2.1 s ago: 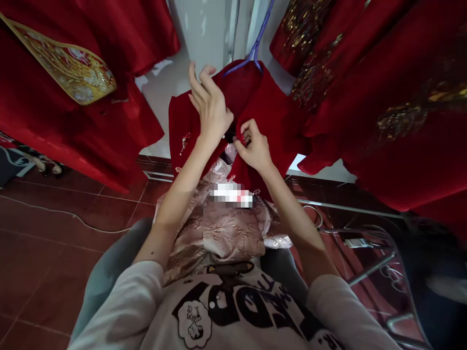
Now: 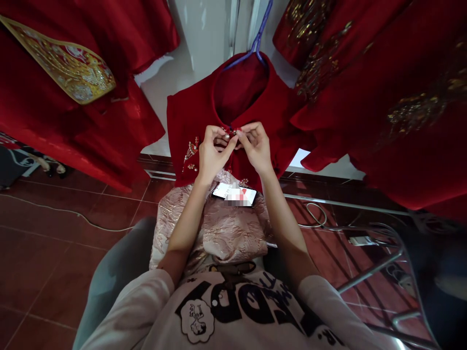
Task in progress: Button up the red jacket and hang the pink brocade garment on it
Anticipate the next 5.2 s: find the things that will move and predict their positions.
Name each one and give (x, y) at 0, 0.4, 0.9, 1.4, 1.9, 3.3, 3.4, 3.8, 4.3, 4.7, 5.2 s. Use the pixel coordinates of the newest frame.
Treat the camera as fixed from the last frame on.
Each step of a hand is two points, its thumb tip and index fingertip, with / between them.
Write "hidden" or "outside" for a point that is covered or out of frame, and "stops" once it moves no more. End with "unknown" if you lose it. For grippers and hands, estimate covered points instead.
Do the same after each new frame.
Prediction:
left hand: (234, 137)/(225, 135) (227, 139)/(226, 134) (234, 135)/(233, 134) (235, 138)/(236, 137) (232, 150)/(230, 143) (222, 166)/(229, 154) (219, 165)/(225, 149) (223, 165)/(232, 140) (222, 166)/(231, 140) (223, 160)/(231, 139) (184, 140)/(182, 133)
right hand: (237, 133)/(241, 132) (241, 131)/(243, 130) (239, 133)/(240, 132) (236, 135)/(242, 128) (230, 160)/(246, 133) (234, 166)/(232, 160) (230, 168)/(231, 160) (222, 166)/(225, 160) (223, 167)/(225, 159) (225, 161)/(225, 159) (236, 153)/(237, 151)

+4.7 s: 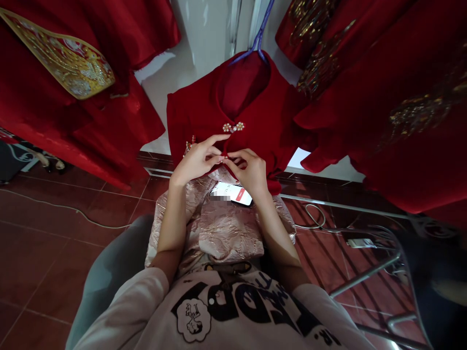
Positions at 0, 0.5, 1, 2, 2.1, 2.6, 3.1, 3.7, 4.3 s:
left hand: (222, 159)/(231, 138) (183, 138)/(182, 131) (191, 150)/(190, 140) (199, 144)/(202, 143) (198, 143)/(201, 143) (202, 146)/(203, 141) (199, 147)/(202, 140) (190, 175)/(197, 173) (203, 167)/(201, 150)
right hand: (224, 160)/(225, 158) (236, 152)/(237, 151) (246, 149)/(247, 147) (213, 144)/(215, 147) (209, 139)/(212, 143) (205, 140)/(208, 144) (212, 148)/(209, 147) (243, 185)/(236, 181) (227, 179)/(226, 167)

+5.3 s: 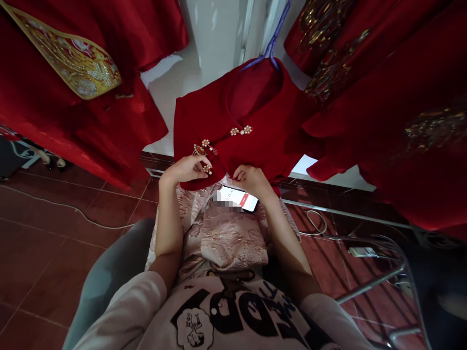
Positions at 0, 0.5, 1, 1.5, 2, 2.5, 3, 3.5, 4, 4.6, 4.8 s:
right hand: (232, 182)/(233, 179) (225, 181)/(229, 175) (223, 175)/(225, 175) (222, 175)/(225, 175) (222, 176)/(225, 176) (224, 173)/(225, 173) (223, 173)/(226, 173) (224, 174)/(225, 174) (224, 173)/(225, 174) (226, 170)/(227, 171) (226, 169)/(227, 170)

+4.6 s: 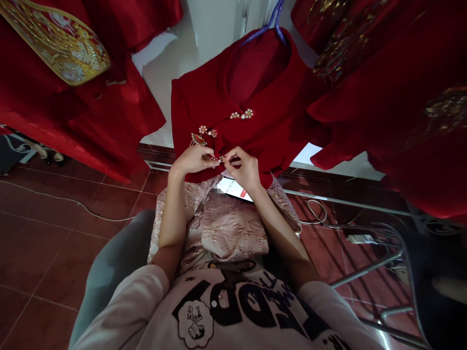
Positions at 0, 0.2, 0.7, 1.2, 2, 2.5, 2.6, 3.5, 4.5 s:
left hand: (219, 164)/(213, 167) (218, 165)/(213, 165) (218, 168)/(211, 163) (220, 164)/(216, 157) (220, 165)/(217, 160) (220, 163)/(216, 158) (220, 162)/(216, 158) (210, 136)/(209, 137) (216, 135)/(211, 138)
right hand: (226, 161)/(227, 162) (225, 160)/(227, 161) (223, 163)/(228, 157) (224, 165)/(227, 158) (226, 164)/(229, 158) (225, 163)/(228, 159) (224, 164)/(228, 159) (238, 169)/(239, 165) (270, 159)/(272, 154)

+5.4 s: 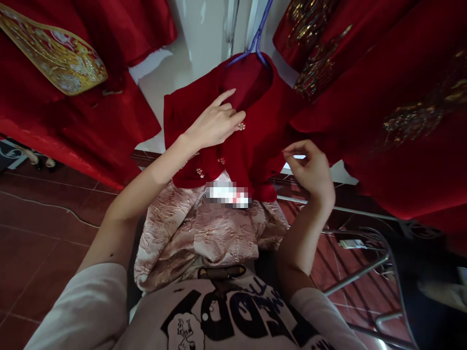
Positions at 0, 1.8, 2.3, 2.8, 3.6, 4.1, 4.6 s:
red jacket with flower buttons: (237, 131) (169, 176) stops
pink brocade dress: (215, 227) (218, 213) (218, 212) (218, 214) (219, 217) (221, 222) (221, 223)
purple wire hanger: (253, 52) (253, 52) (253, 52) (254, 90) (253, 89) (241, 98) (241, 100)
left hand: (237, 128)/(236, 128) (173, 151)/(167, 145) unknown
right hand: (283, 154)/(284, 152) (308, 117)/(315, 111) (300, 122)/(296, 113) (281, 135)/(282, 125) (288, 157)/(291, 145) (323, 148)/(336, 129) (329, 146)/(339, 132)

